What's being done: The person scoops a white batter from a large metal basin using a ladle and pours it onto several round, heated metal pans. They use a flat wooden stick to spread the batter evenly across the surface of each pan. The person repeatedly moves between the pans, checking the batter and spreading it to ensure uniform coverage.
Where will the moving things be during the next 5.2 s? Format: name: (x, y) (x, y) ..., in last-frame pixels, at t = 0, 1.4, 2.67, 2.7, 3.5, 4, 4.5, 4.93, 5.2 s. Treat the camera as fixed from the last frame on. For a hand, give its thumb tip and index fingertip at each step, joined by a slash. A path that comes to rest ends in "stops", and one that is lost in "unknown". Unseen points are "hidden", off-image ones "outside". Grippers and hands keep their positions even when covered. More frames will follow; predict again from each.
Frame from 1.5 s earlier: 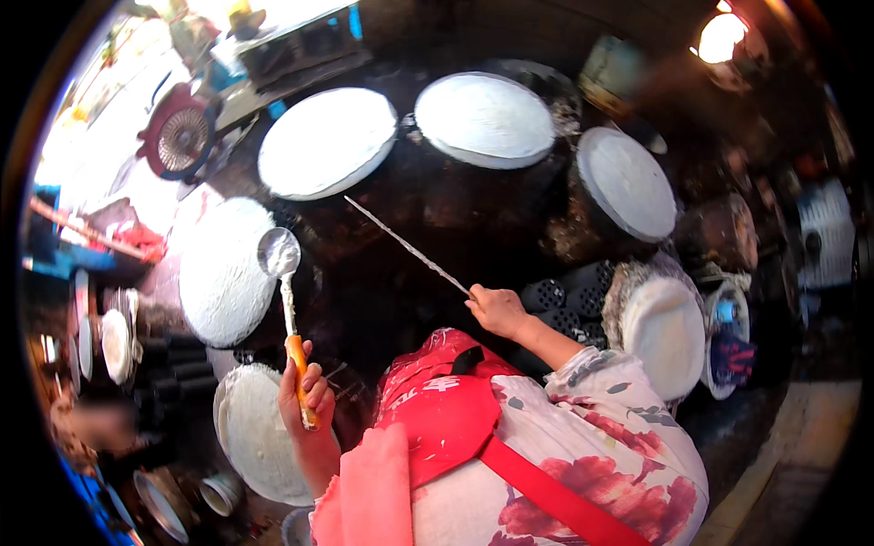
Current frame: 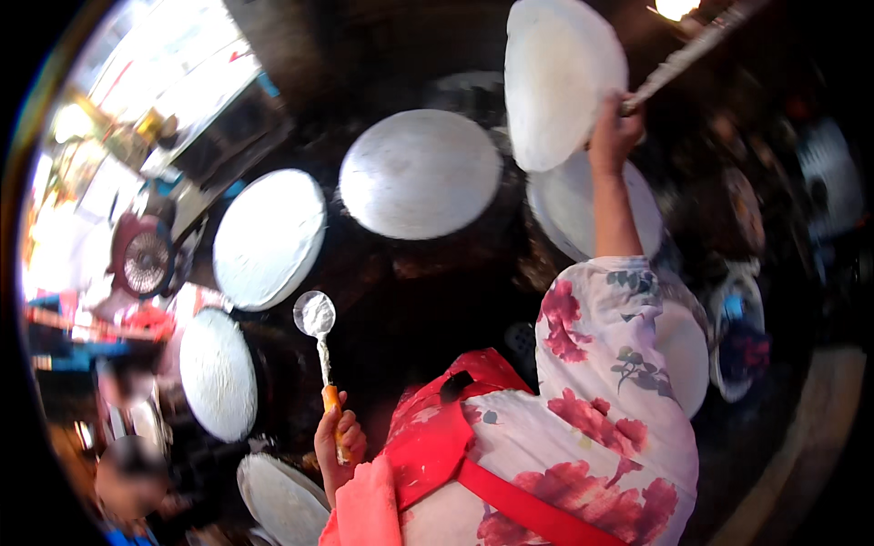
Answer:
metal ladle with orange handle: (325, 369) (396, 319) (349, 349) (350, 349) (418, 337) (398, 338) (336, 461) outside outside
long flat spreading stick: (690, 55) (642, 252) (538, 81) (562, 87) (699, 432) (680, 272) (418, 362) (396, 431) (369, 539)
thin round white pancake: (563, 82) (661, 369) (675, 353) (675, 353) hidden hidden hidden hidden hidden
thin round white pancake: (580, 212) (580, 212) (566, 200) (573, 201) (651, 362) (659, 368) stops
left hand: (332, 409)/(343, 395) (372, 352)/(393, 347) (349, 393)/(361, 382) (349, 391)/(361, 381) (391, 370)/(409, 367) (379, 371)/(400, 364) (373, 486)/(369, 470) outside outside
right hand: (612, 97)/(613, 101) (634, 327)/(640, 324) (562, 150)/(565, 154) (575, 148)/(578, 152) (658, 427)/(655, 426) (638, 350)/(633, 355) (466, 354)/(478, 345) (437, 398)/(437, 388) (371, 493)/(359, 494)

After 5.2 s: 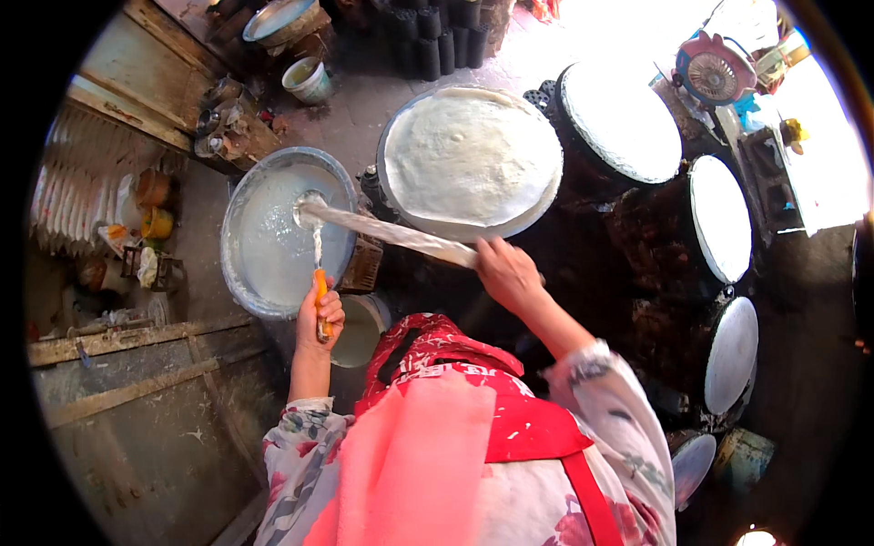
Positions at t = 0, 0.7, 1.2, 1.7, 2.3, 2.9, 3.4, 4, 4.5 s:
metal ladle with orange handle: (318, 262) (269, 259) (556, 262) (623, 383) (611, 369) (334, 275) (278, 275) (290, 255) (329, 211)
long flat spreading stick: (393, 235) (572, 321) (703, 390) outside (634, 510) (490, 218) (492, 159) (498, 136) (461, 148)
thin round white pancake: (468, 158) (592, 123) (626, 461) outside outside hidden hidden hidden hidden
left hand: (314, 280)/(329, 279) (264, 289)/(283, 286) (509, 261)/(525, 280) (601, 370)/(595, 384) (581, 370)/(581, 386) (321, 313)/(344, 311) (274, 304)/(291, 299) (284, 289)/(300, 283) (320, 244)/(340, 238)
right hand: (486, 265)/(487, 248) (644, 163)/(644, 181) (639, 470)/(646, 470) outside (574, 520)/(568, 518) (532, 287)/(539, 290) (545, 211)/(548, 213) (541, 172)/(539, 175) (530, 183)/(530, 186)

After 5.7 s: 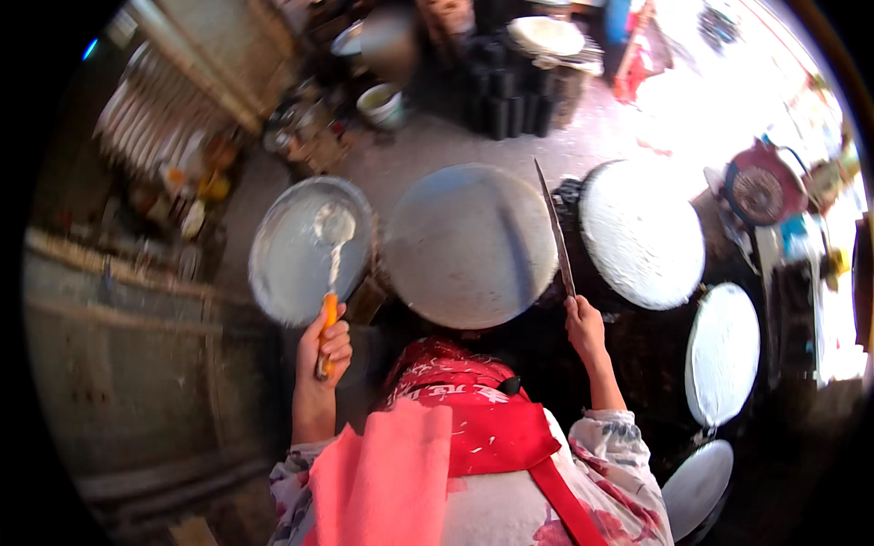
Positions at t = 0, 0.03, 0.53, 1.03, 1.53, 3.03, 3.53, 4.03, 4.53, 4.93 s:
metal ladle with orange handle: (332, 284) (327, 291) (330, 266) (337, 300) (223, 261) (404, 265) (478, 245) (433, 218) (397, 232) (386, 244)
long flat spreading stick: (556, 229) (540, 232) (447, 270) (389, 291) (286, 227) (534, 285) (518, 279) (504, 248) (506, 244) (487, 231)
left hand: (322, 311)/(342, 308) (319, 317)/(338, 313) (333, 288)/(329, 290) (333, 318)/(343, 324) (218, 294)/(236, 288) (381, 293)/(402, 285) (460, 285)/(460, 248) (427, 265)/(419, 229) (394, 280)/(385, 246) (379, 299)/(368, 267)
right hand: (571, 299)/(570, 309) (561, 301)/(562, 311) (492, 336)/(500, 340) (419, 346)/(424, 358) (325, 294)/(329, 312) (506, 351)/(504, 357) (487, 336)/(491, 340) (499, 317)/(500, 319) (496, 309)/(498, 310) (495, 301)/(497, 299)

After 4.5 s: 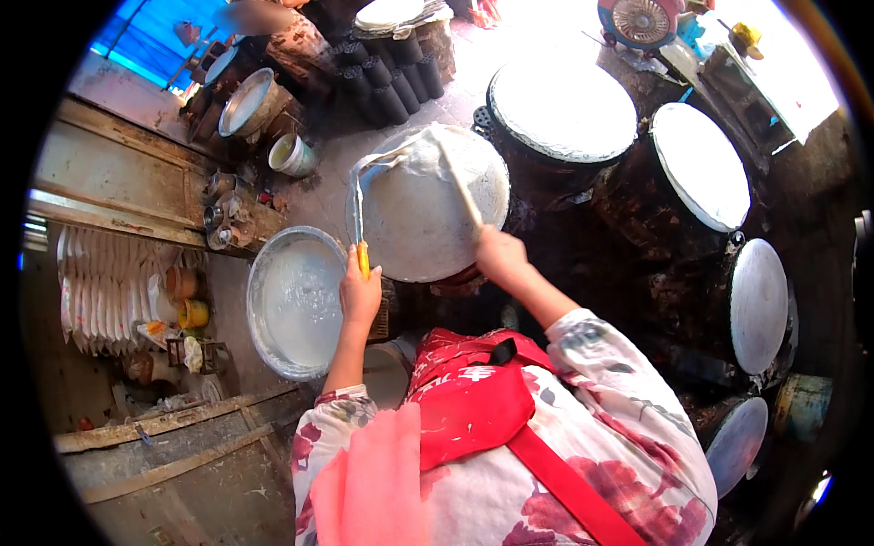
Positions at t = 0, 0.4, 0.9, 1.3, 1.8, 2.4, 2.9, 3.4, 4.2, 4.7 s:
metal ladle with orange handle: (359, 225) (356, 240) (342, 278) (320, 258) (316, 297) (329, 318) (342, 311) (395, 307) (323, 315) (340, 304)
long flat spreading stick: (457, 182) (435, 181) (412, 185) (419, 165) (418, 156) (410, 217) (431, 238) (486, 234) (428, 270) (473, 237)
left hand: (380, 267)/(356, 243) (376, 290)/(351, 269) (367, 324)/(347, 306) (362, 327)/(345, 307) (346, 341)/(346, 333) (349, 355)/(353, 347) (359, 348)/(361, 345) (393, 370)/(375, 344) (337, 352)/(343, 342) (347, 343)/(356, 335)
right hand: (482, 240)/(486, 241) (477, 234)/(479, 233) (475, 221)/(475, 218) (477, 204)/(478, 201) (475, 185)/(474, 185) (487, 211)/(485, 208) (517, 231)/(516, 228) (543, 284)/(555, 283) (473, 316)/(481, 320) (507, 292)/(513, 298)

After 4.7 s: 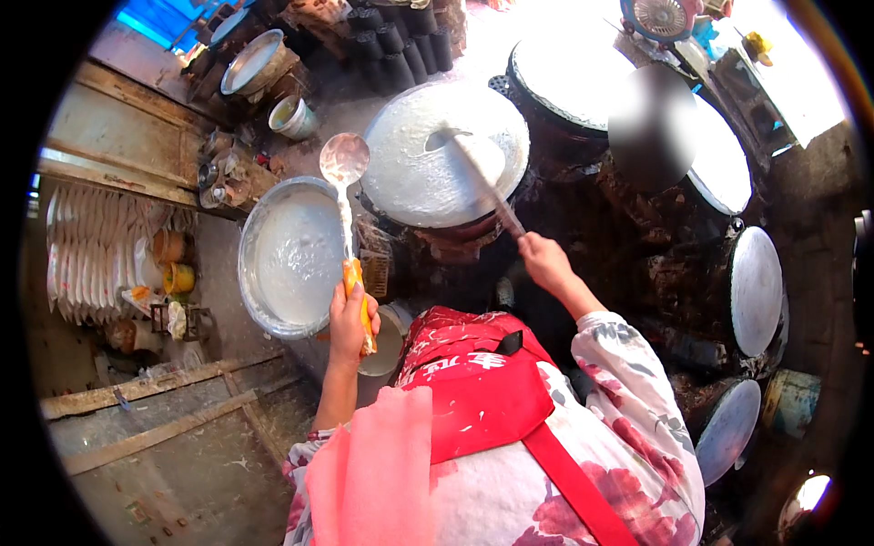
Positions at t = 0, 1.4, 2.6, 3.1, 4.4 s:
metal ladle with orange handle: (348, 243) (364, 219) (371, 211) (376, 216) (309, 288)
long flat spreading stick: (488, 188) (444, 136) (521, 130) (448, 169) (483, 135)
left hand: (354, 285)/(362, 279) (368, 262)/(377, 254) (374, 246)/(377, 248) (381, 245)/(385, 245) (314, 316)/(327, 300)
right hand: (519, 245)/(524, 253) (505, 163)/(507, 164) (543, 182)/(544, 182) (482, 226)/(489, 230) (519, 190)/(524, 190)

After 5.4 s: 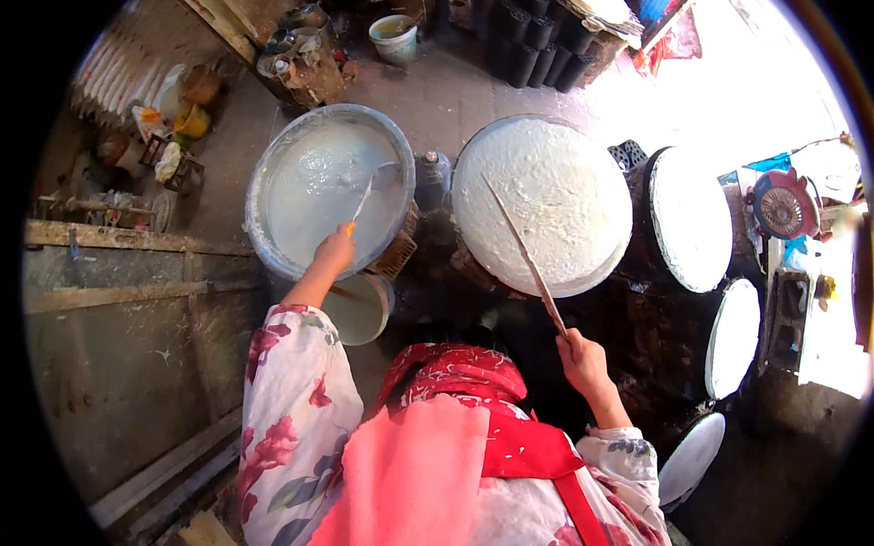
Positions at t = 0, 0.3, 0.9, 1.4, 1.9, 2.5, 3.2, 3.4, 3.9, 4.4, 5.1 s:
metal ladle with orange handle: (359, 209) (355, 256) (239, 240) (297, 245) (533, 288) (694, 488) (684, 471) (696, 454) (705, 438) (711, 423) (710, 415)
long flat spreading stick: (524, 255) (441, 247) (306, 187) (427, 232) (612, 338) (644, 494) (657, 490) (653, 497) (678, 475) (684, 474) (691, 457)
left hand: (353, 243)/(344, 231) (350, 280)/(350, 284) (235, 292)/(265, 288) (301, 266)/(307, 271) (482, 300)/(512, 313) (690, 484)/(682, 489) (673, 457)/(684, 457) (683, 443)/(695, 442) (692, 428)/(706, 425) (696, 421)/(707, 412) (689, 422)/(697, 410)
right hand: (559, 341)/(565, 343) (472, 315)/(475, 329) (361, 281)/(365, 297) (446, 329)/(443, 340) (562, 388)/(548, 389) (611, 492)/(602, 491) (640, 476)/(634, 478) (640, 483)/(635, 484) (650, 472)/(647, 472) (650, 483)/(648, 483) (652, 483)/(654, 481)

